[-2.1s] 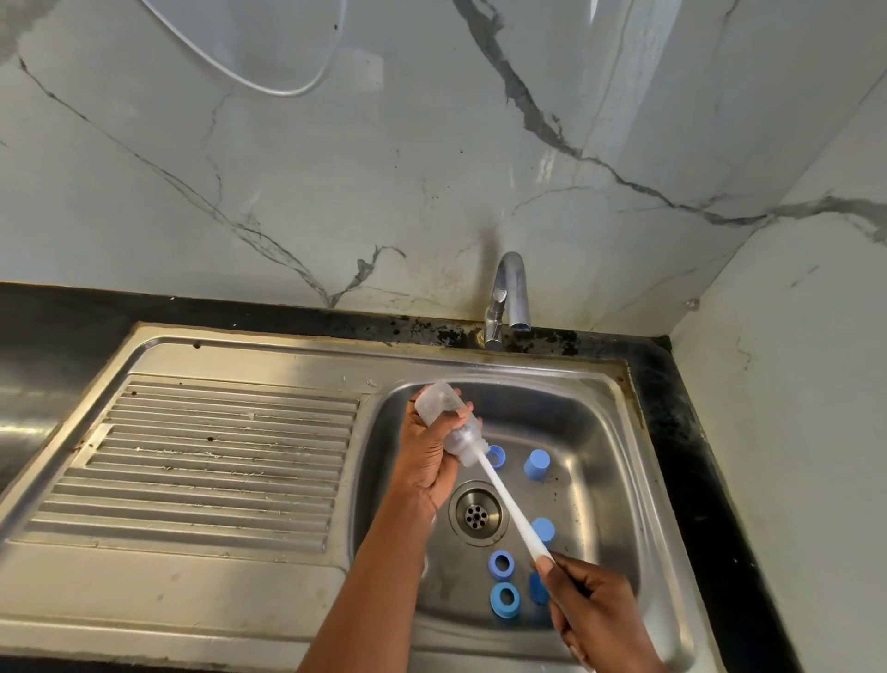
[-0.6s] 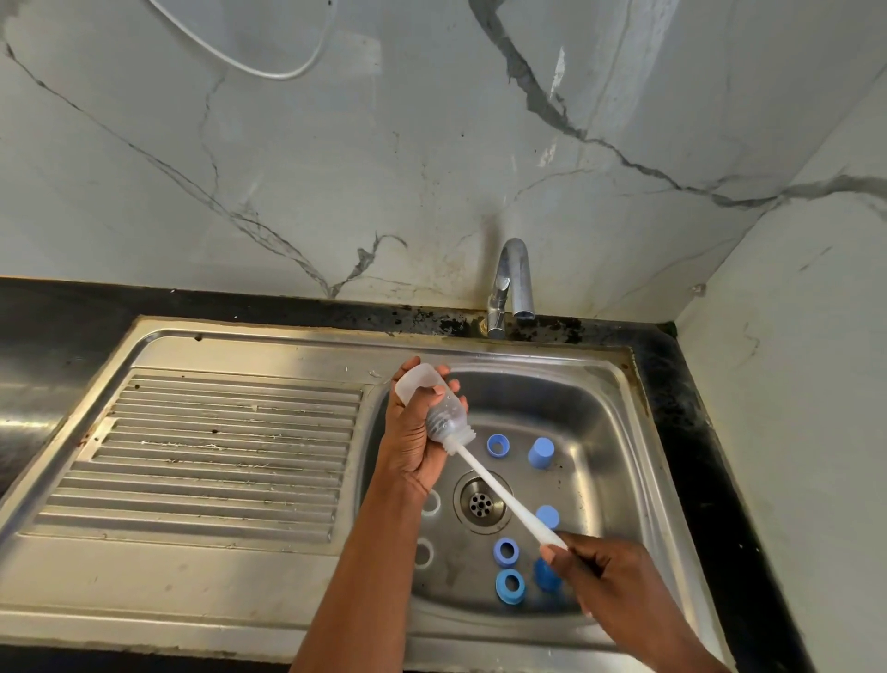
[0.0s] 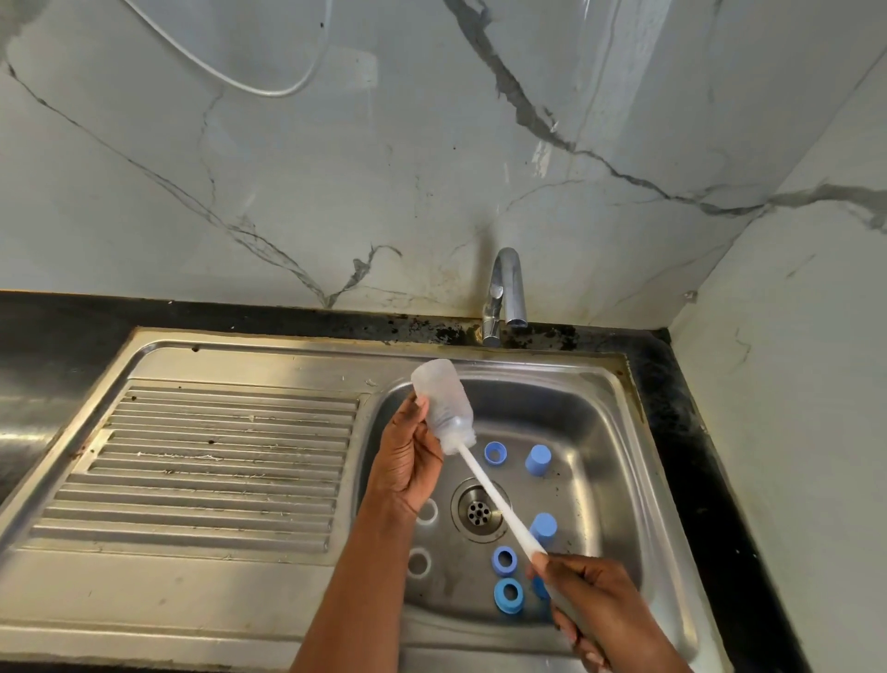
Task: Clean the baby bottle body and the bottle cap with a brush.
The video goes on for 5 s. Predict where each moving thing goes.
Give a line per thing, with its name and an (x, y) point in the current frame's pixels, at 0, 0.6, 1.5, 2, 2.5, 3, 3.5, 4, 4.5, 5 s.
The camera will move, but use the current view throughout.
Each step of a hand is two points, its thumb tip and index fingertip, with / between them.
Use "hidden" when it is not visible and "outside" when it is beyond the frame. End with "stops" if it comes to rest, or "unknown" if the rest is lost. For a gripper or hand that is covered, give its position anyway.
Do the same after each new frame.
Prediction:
translucent baby bottle: (443, 402) (442, 402) (442, 411) (455, 414) (454, 412) (456, 408) (449, 405) (432, 416) (421, 418) (423, 410)
white bottle brush with grey grip: (504, 508) (511, 496) (512, 502) (522, 499) (514, 501) (522, 489) (499, 502) (505, 511) (499, 530) (502, 528)
left hand: (438, 403)/(447, 385) (440, 389)/(444, 375) (415, 377)/(447, 387) (437, 378)/(461, 382) (438, 380)/(471, 386) (440, 375)/(467, 379) (427, 380)/(439, 378) (406, 389)/(427, 388) (418, 381)/(418, 385) (427, 382)/(430, 377)
right hand: (531, 554)/(520, 579) (529, 566)/(541, 559) (539, 572)/(548, 554) (572, 549)/(569, 535) (537, 572)/(545, 548) (549, 539)/(553, 523) (518, 554)/(523, 556) (542, 571)/(535, 575) (529, 599)/(526, 622) (524, 598)/(521, 617)

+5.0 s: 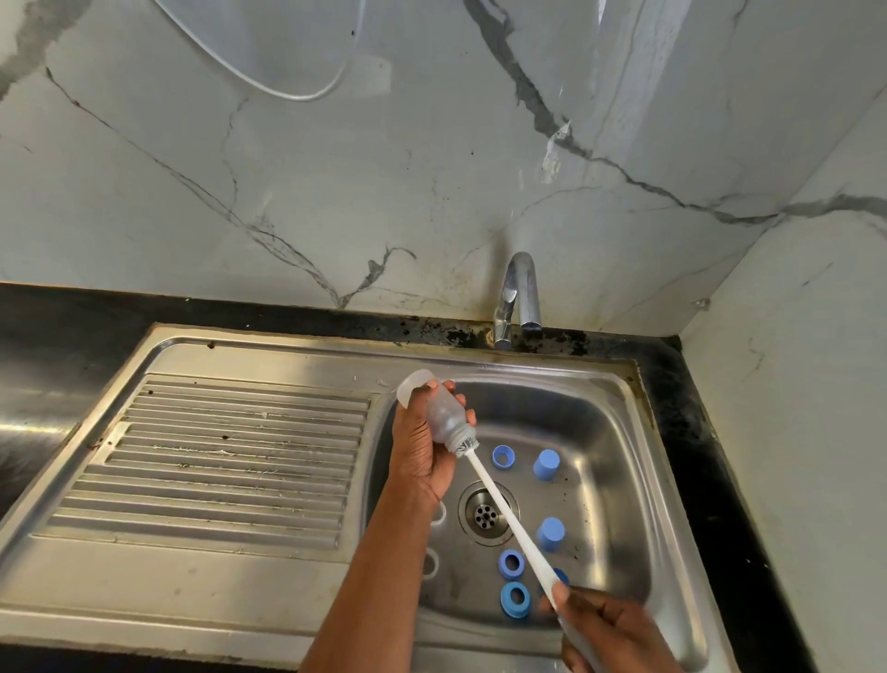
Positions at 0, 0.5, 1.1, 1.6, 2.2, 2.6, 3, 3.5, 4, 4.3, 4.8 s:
translucent baby bottle: (437, 409) (438, 415) (445, 416) (430, 424) (430, 426) (417, 422) (406, 423) (452, 421) (455, 436) (466, 430) (452, 420)
white bottle brush with grey grip: (516, 527) (519, 519) (526, 501) (515, 530) (518, 524) (536, 510) (522, 464) (522, 426) (533, 480) (535, 471) (522, 467)
left hand: (443, 382)/(443, 377) (432, 393)/(446, 387) (446, 395)/(444, 395) (443, 390)/(442, 402) (447, 402)/(436, 399) (406, 399)/(403, 402) (395, 397)/(392, 398) (454, 416)/(455, 396) (453, 401)/(464, 418) (459, 390)/(467, 405) (448, 386)/(447, 399)
right hand: (537, 596)/(533, 616) (570, 568)/(565, 561) (583, 556)/(577, 558) (548, 586)/(547, 593) (560, 577)/(560, 581) (593, 563)/(591, 550) (554, 524)/(565, 540) (556, 464)/(555, 492) (576, 538)/(581, 567) (582, 521)/(582, 541) (564, 519)/(568, 543)

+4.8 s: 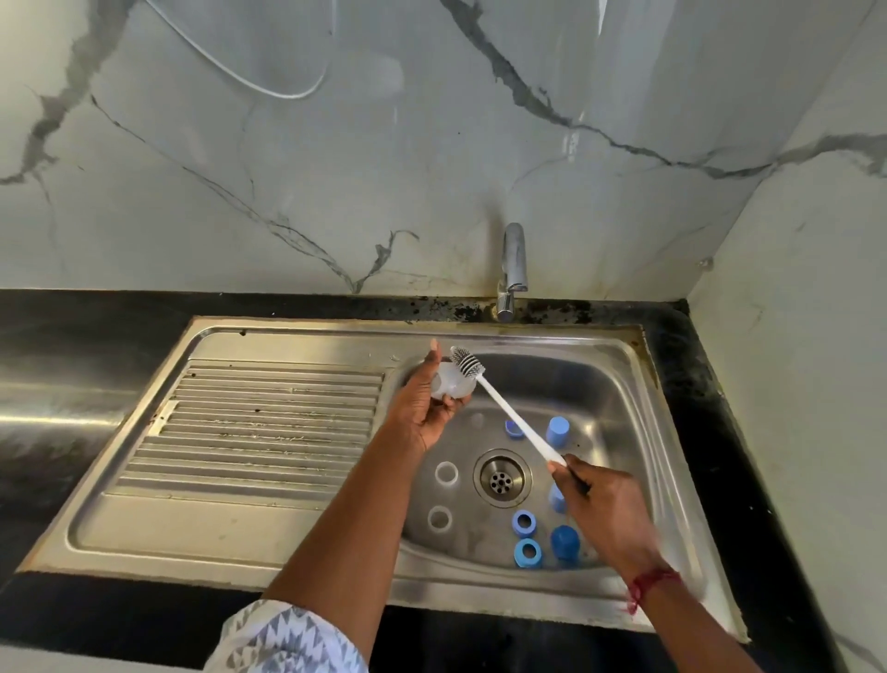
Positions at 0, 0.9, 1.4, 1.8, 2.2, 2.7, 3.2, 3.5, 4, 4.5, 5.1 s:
translucent baby bottle: (452, 380) (451, 384) (450, 382) (447, 390) (447, 385) (450, 387) (445, 384) (436, 372) (441, 377) (446, 371) (425, 374)
white bottle brush with grey grip: (517, 419) (512, 428) (507, 428) (522, 426) (520, 425) (516, 429) (519, 426) (508, 420) (513, 412) (496, 436) (502, 440)
left hand: (444, 347)/(449, 364) (446, 356)/(453, 368) (434, 352)/(449, 365) (456, 390)/(448, 371) (463, 416)/(457, 372) (469, 412)/(445, 369) (460, 397)/(435, 368) (440, 374)/(414, 361) (425, 359)/(446, 370) (437, 362)/(462, 373) (410, 365)/(438, 370)
right hand: (555, 463)/(562, 487) (555, 473)/(557, 490) (548, 474)/(556, 494) (557, 469)/(563, 490) (559, 467)/(564, 488) (554, 481)/(558, 487) (551, 474)/(555, 491) (540, 473)/(540, 489) (549, 457)/(553, 479) (548, 476)/(548, 466) (551, 484)/(550, 484)

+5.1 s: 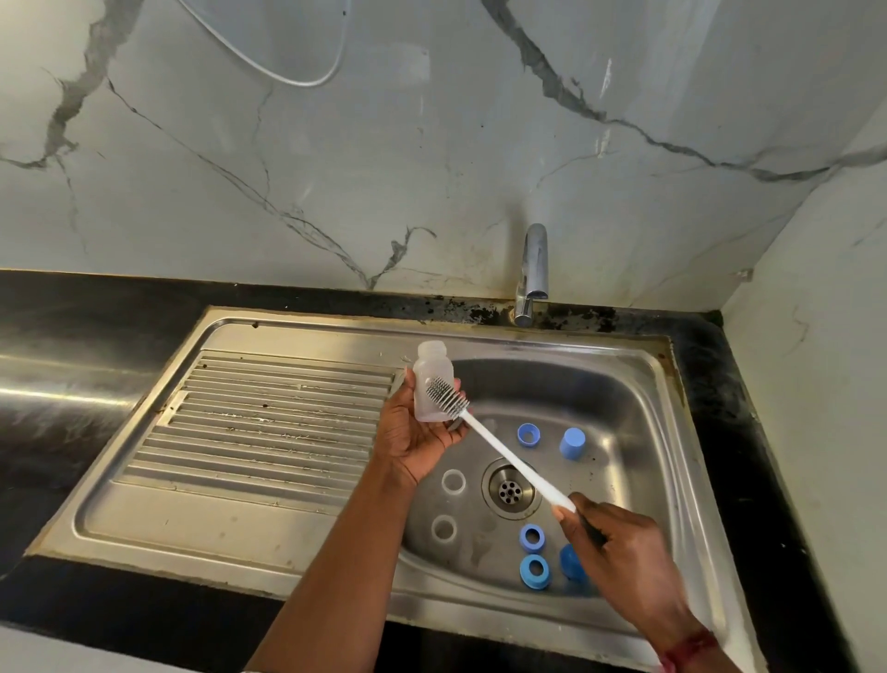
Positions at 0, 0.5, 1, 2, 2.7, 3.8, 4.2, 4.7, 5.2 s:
translucent baby bottle: (434, 382) (424, 381) (440, 387) (430, 373) (438, 371) (449, 420) stops
white bottle brush with grey grip: (511, 458) (498, 441) (500, 423) (496, 420) (508, 404) (534, 429) (523, 445) (530, 455) (540, 452)
left hand: (419, 372)/(448, 377) (417, 363)/(435, 366) (427, 368)/(449, 376) (416, 356)/(432, 369) (416, 354)/(446, 368) (457, 422)/(443, 407) (460, 437)/(443, 406) (457, 446)/(453, 418) (454, 443)/(450, 405)
right hand: (563, 511)/(562, 507) (536, 500)/(540, 518) (534, 479)/(544, 512) (537, 461)/(553, 497) (550, 441)/(545, 451) (558, 469)/(571, 509) (543, 482)/(558, 523) (551, 494)/(554, 526) (558, 490)/(559, 520)

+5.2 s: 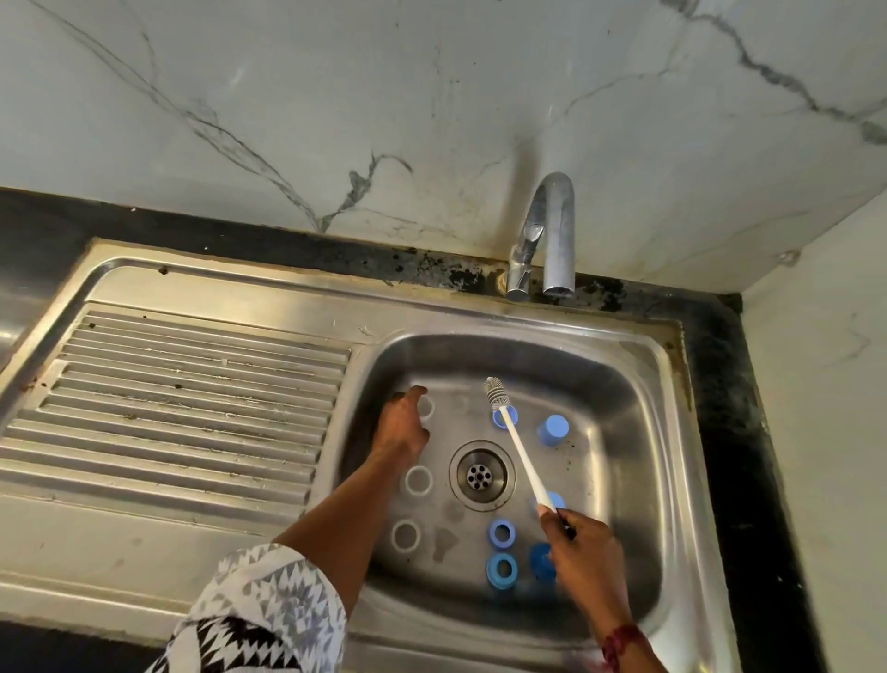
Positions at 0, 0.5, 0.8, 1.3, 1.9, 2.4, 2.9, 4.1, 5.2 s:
white bottle brush with grey grip: (524, 457) (531, 457) (529, 460) (540, 459) (546, 483) (547, 467) (536, 459) (515, 481) (516, 450)
clear silicone bottle nipple: (462, 408) hidden hidden hidden (472, 378) (473, 370) (462, 373) (455, 390) (434, 344)
left hand: (421, 432)/(418, 384) (471, 402)/(470, 377) (457, 406)/(463, 400) (473, 400)/(473, 397) (466, 377)/(468, 373) (472, 359)/(476, 366) (476, 357)/(468, 372) (469, 377)/(482, 384) (450, 331)/(461, 332)
right hand: (542, 504)/(540, 538) (548, 502)/(543, 533) (547, 508)/(541, 524) (561, 509)/(555, 514) (570, 555)/(574, 540) (596, 548)/(602, 529) (600, 534)/(604, 517) (540, 557)/(557, 547) (552, 480)/(534, 502)

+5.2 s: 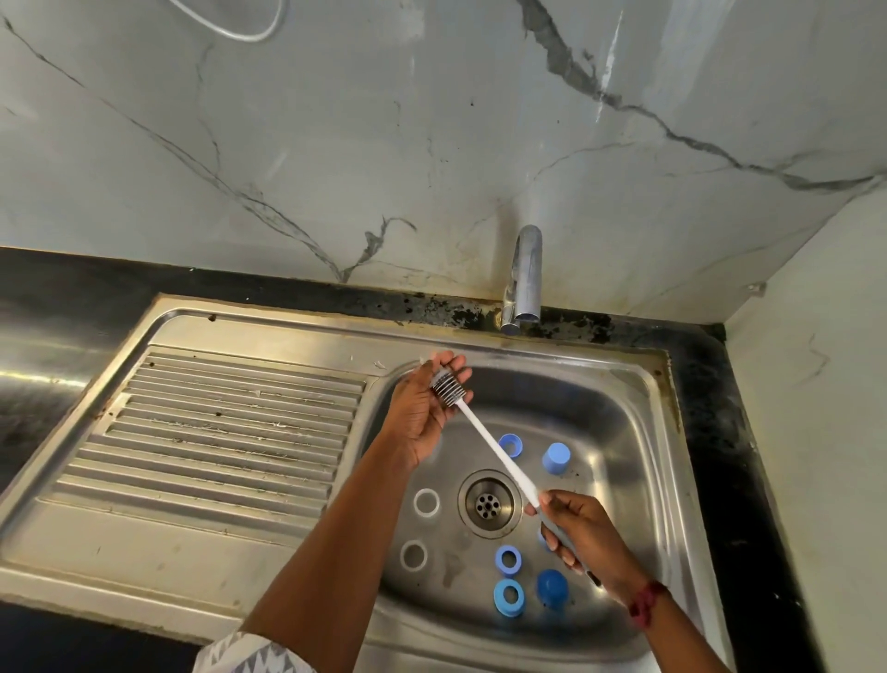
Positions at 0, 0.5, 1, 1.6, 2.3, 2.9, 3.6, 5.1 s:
white bottle brush with grey grip: (510, 466) (497, 446) (517, 442) (512, 456) (512, 466) (516, 452) (500, 467) (518, 470)
clear silicone bottle nipple: (432, 369) (414, 366) (425, 394) (442, 395) (429, 397) (437, 389) stops
left hand: (446, 358)/(456, 360) (413, 357)/(425, 357) (413, 362)/(423, 381) (448, 402)/(459, 395) (442, 408)/(421, 395) (433, 391)/(436, 386) (437, 394)/(440, 393) (425, 404)/(441, 389)
right hand: (544, 494)/(529, 516) (540, 490)/(548, 512) (557, 500)/(561, 505) (558, 518)/(560, 509) (556, 527)/(564, 515) (555, 513)/(558, 510) (526, 521)/(533, 562) (563, 534)/(577, 535)

